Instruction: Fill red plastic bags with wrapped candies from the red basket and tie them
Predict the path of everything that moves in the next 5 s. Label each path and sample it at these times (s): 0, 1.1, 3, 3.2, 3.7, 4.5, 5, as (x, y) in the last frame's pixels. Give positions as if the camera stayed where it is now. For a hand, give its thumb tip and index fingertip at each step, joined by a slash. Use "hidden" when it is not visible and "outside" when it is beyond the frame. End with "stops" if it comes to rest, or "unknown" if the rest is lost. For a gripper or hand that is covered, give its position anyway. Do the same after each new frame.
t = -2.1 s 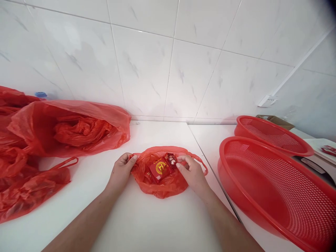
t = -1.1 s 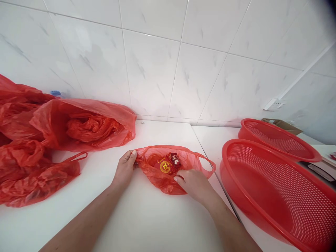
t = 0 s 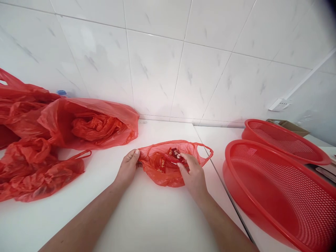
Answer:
red plastic bag: (167, 167) (168, 166) (158, 161) (162, 161) (173, 160) (172, 176) (170, 189)
red candy packet with yellow emblem: (180, 161) (169, 166) hidden hidden hidden hidden hidden
left hand: (141, 151)/(144, 158) (152, 164)/(150, 153) (136, 172)/(133, 149) (146, 155)/(147, 151) (151, 150)/(157, 148) (152, 152)/(157, 148) (160, 159)/(155, 165)
right hand: (182, 163)/(180, 154) (191, 157)/(210, 144) (181, 161)/(180, 147) (190, 154)/(186, 151) (200, 161)/(195, 148) (203, 158)/(199, 158) (185, 161)/(175, 171)

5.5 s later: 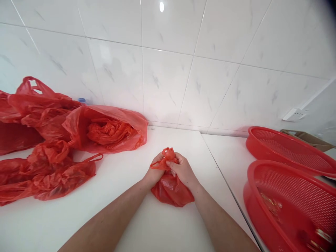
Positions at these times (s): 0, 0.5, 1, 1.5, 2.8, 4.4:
red plastic bag: (171, 183) (171, 182) (173, 183) (175, 184) (173, 175) (38, 175)
left hand: (173, 162)/(174, 161) (167, 155)/(175, 170) (169, 158)/(173, 157) (171, 160)/(176, 158) (178, 180)/(170, 149) (64, 161)/(12, 149)
right hand: (168, 160)/(167, 157) (176, 159)/(172, 159) (178, 164)/(176, 156) (181, 162)/(175, 156) (179, 162)/(175, 160) (180, 163)/(178, 165)

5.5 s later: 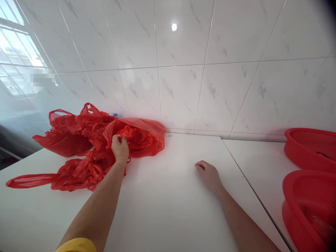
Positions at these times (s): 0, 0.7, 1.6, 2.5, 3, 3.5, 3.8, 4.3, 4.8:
red plastic bag: hidden (152, 145) (183, 166) (205, 166) (200, 160) (195, 155) (197, 158) (195, 165) (201, 159)
crumpled red plastic bag: hidden (145, 146) (168, 165) (177, 185) (126, 147) (139, 140) (136, 139) (131, 144) (131, 144)
right hand: (198, 166)/(196, 169) (189, 168)/(191, 161) (185, 163)/(184, 165) (200, 166)/(206, 171) unknown

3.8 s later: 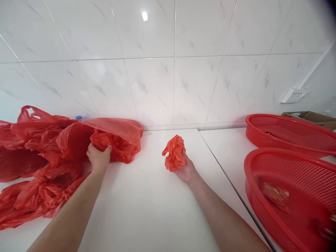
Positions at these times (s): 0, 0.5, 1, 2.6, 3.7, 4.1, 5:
red plastic bag: (174, 154) (173, 162) (179, 154) (169, 150) (169, 154) (161, 160) (169, 164)
crumpled red plastic bag: (108, 143) (101, 150) stops
left hand: (111, 147)/(94, 143) (165, 162)/(168, 151) (145, 153)/(146, 158) (153, 159)/(148, 161) (144, 150)/(141, 153) (173, 188)/(175, 190) (167, 183)/(170, 170)
right hand: (184, 148)/(172, 150) (176, 152)/(169, 155) (201, 148)/(202, 149) (190, 156)/(195, 144) unknown

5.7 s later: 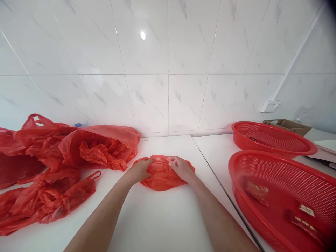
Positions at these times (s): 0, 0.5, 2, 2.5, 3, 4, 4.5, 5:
red plastic bag: (162, 173) (163, 172) (165, 170) stops
red and gold wrapped candy: (257, 193) (257, 193) (257, 193) (256, 175) (254, 156) (163, 168) stops
dark red candy packet with gold print: (306, 225) (306, 225) (291, 208) hidden hidden hidden hidden hidden
left hand: (148, 174)/(156, 160) (150, 165)/(149, 159) (148, 165)/(147, 161) (148, 165)/(148, 161) (147, 166)/(148, 160) (147, 167)/(148, 160) stops
right hand: (172, 163)/(171, 161) (173, 166)/(172, 169) outside unknown

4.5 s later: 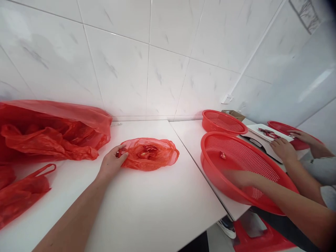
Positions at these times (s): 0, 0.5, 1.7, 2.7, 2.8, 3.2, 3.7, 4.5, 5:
small candy packet with white label: (223, 155) (223, 155) (224, 134) (144, 148) stops
left hand: (128, 153)/(126, 146) (128, 153)/(126, 147) (129, 154)/(126, 146) (128, 155)/(126, 146) (128, 155)/(126, 146) (121, 152)/(114, 142) (131, 157)/(121, 139) (128, 160)/(124, 140) (119, 153)/(118, 148)
right hand: (269, 141)/(269, 145) (255, 134)/(247, 135) (223, 137)/(221, 135) (163, 148)/(165, 138) (163, 151)/(165, 141) (171, 150)/(173, 144) (166, 152)/(166, 149) (167, 150)/(167, 150) (176, 145)/(174, 148)

